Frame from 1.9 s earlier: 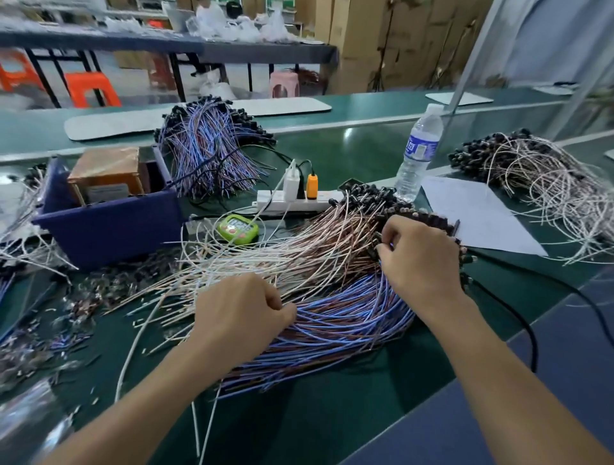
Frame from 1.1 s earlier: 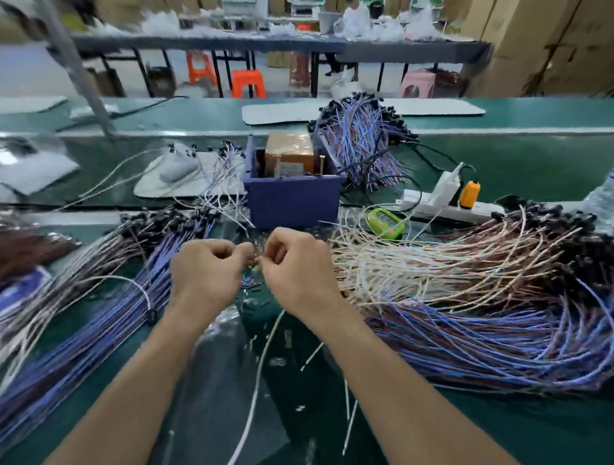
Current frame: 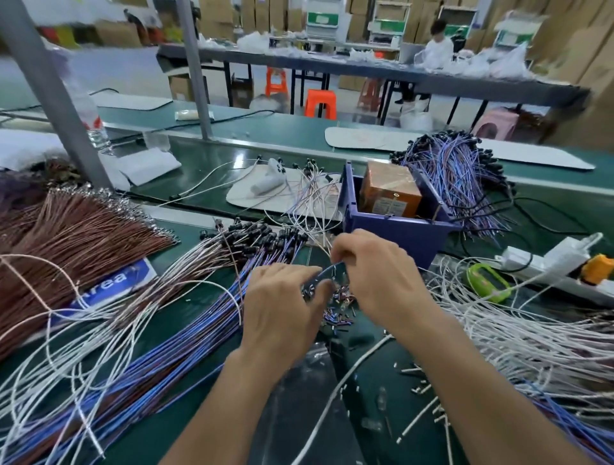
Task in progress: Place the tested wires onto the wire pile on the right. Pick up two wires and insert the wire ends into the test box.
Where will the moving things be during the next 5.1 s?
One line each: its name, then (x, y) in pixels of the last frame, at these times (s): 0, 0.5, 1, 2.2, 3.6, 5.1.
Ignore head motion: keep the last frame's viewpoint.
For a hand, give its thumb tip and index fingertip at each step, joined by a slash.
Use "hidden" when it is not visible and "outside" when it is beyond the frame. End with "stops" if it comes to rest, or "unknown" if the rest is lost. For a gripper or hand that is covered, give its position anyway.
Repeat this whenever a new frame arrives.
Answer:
blue and brown wire pair with black connector: (324, 273) (380, 316) (355, 297) (405, 359) (406, 388) (431, 318)
left hand: (331, 272)/(323, 271) (377, 346)/(365, 328) (326, 276)/(312, 290) (363, 318)/(369, 308) (384, 290)/(381, 294) (375, 236)/(384, 244)
right hand: (350, 259)/(334, 261) (416, 275)/(395, 277) (411, 310)/(402, 310) (384, 291)/(366, 297) (379, 290)/(376, 308) (438, 251)/(428, 259)

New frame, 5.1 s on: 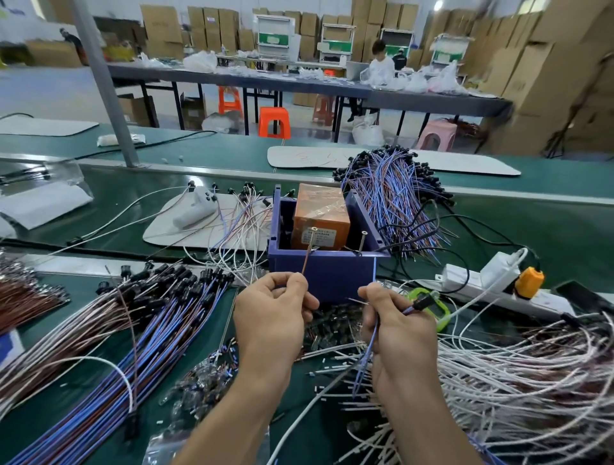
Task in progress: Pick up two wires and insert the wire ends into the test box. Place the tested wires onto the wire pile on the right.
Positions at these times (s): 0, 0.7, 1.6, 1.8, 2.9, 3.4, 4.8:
blue and brown wire pair with black connector: (363, 369) (366, 360) (413, 399) (364, 386) outside hidden hidden
left hand: (298, 276)/(307, 285) (297, 277)/(306, 286) (364, 306)/(377, 308) (385, 298)/(395, 326) outside outside (160, 343)/(154, 302)
right hand: (368, 286)/(356, 297) (370, 277)/(358, 288) (355, 312)/(352, 329) (423, 353)/(409, 356) outside (576, 450)/outside (216, 323)/(198, 305)

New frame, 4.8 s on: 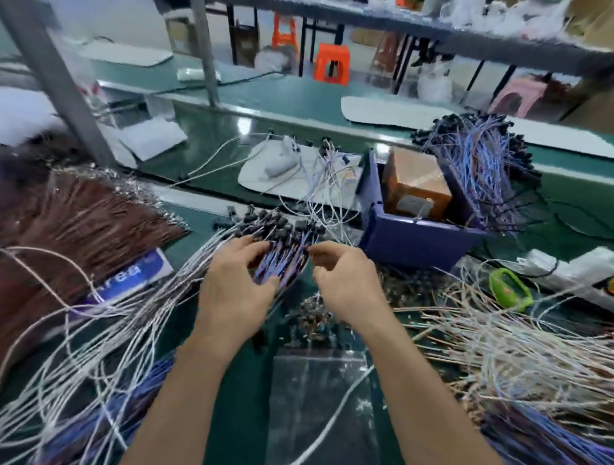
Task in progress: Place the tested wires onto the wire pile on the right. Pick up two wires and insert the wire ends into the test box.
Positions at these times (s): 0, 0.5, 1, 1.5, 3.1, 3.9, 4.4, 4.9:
white and brown wire pair with black connector: (257, 313) (257, 313) (257, 313) (265, 253) (426, 219) (447, 310) (453, 331) (430, 325)
left hand: (274, 277)/(267, 242) (262, 281)/(247, 268) (252, 277)/(257, 256) (256, 256)/(264, 246) (274, 238)/(279, 242) (425, 331)/(419, 343) (384, 302)/(396, 313) (377, 258)/(382, 267)
right hand: (320, 269)/(304, 251) (303, 279)/(277, 242) (334, 275)/(303, 243) (289, 288)/(283, 264) (502, 298)/(498, 293) (497, 300)/(496, 298) (536, 305)/(546, 311) (445, 316)/(442, 321)

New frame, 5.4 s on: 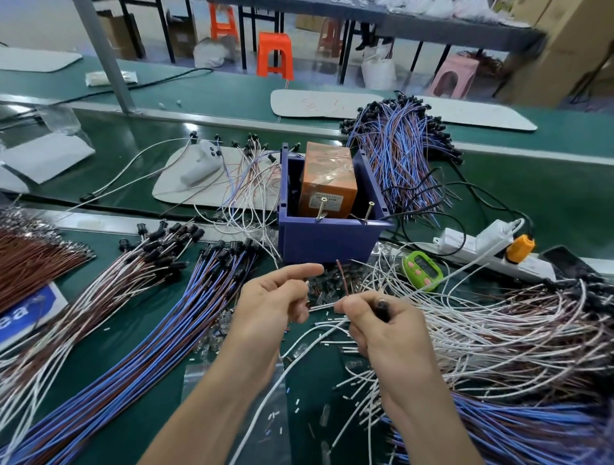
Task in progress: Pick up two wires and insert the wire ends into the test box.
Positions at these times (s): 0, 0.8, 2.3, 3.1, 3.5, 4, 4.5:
white and brown wire pair with black connector: (312, 331) (308, 325) (312, 346) (336, 303) (335, 303) (335, 333) (444, 318)
left hand: (302, 290)/(322, 271) (305, 274)/(308, 284) (283, 249)/(292, 253) (314, 233)/(323, 248) (314, 231)/(323, 238) (358, 280)/(365, 278) (394, 287)/(408, 301)
right hand: (342, 300)/(334, 311) (328, 316)/(322, 314) (357, 292)/(354, 297) (372, 264)/(370, 271) (363, 264)/(362, 270) (352, 296)/(362, 310) (547, 317)/(512, 315)

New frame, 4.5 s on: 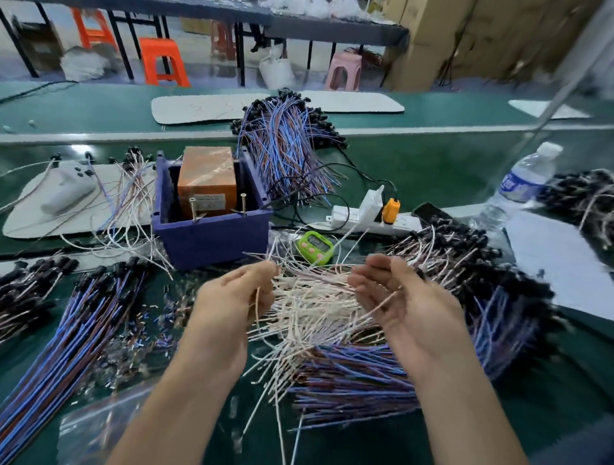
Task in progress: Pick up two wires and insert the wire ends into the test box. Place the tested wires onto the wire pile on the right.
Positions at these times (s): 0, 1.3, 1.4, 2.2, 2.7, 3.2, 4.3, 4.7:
white and brown wire pair with black connector: (317, 283) (350, 285) hidden hidden hidden hidden hidden hidden
white and brown wire pair with black connector: hidden hidden hidden hidden hidden outside (86, 280) (129, 279)
left hand: (272, 267)/(281, 276) (309, 295)/(309, 278) (318, 307)/(320, 303) (94, 322)/(105, 303) outside outside (79, 295)/(95, 298) (50, 302)/(50, 290)
right hand: (393, 259)/(368, 265) (393, 249)/(392, 246) (365, 265)/(360, 269) (120, 338)/(111, 339) (58, 316)/(12, 306) (26, 279)/(17, 283) (136, 189)/(121, 231) (261, 197)/(258, 237)

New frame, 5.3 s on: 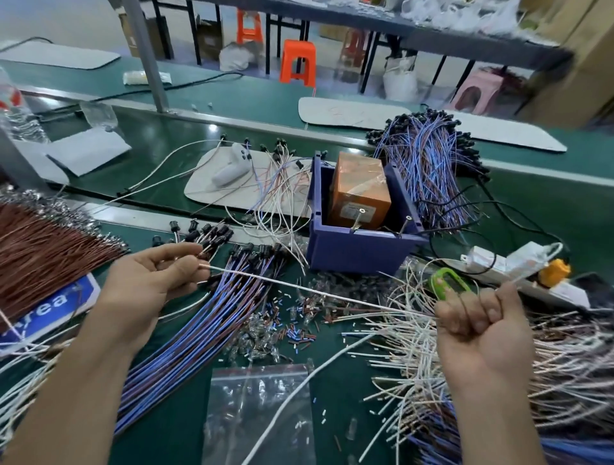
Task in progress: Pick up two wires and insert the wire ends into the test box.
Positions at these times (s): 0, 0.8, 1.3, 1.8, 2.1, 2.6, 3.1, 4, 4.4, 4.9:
white and brown wire pair with black connector: (321, 292) (326, 403) (334, 414) (366, 342) (372, 345) (397, 343) (389, 329) (357, 320) (368, 307) (382, 321)
left hand: (195, 264)/(201, 253) (302, 286)/(304, 273) (326, 277)/(316, 259) (364, 364)/(374, 370) (310, 313)/(326, 317) (366, 332)/(387, 354) (317, 317)/(330, 313) (358, 268)/(380, 301) (344, 247)/(367, 244) (351, 252)/(372, 264)
right hand: (499, 279)/(496, 316) (352, 322)/(346, 305) (354, 298)/(355, 301) (446, 266)/(438, 270) (442, 283)/(440, 288) (468, 271)/(462, 274) (446, 279)/(443, 279) (417, 286)/(411, 283) (406, 253)/(405, 260) (403, 261)/(405, 272)

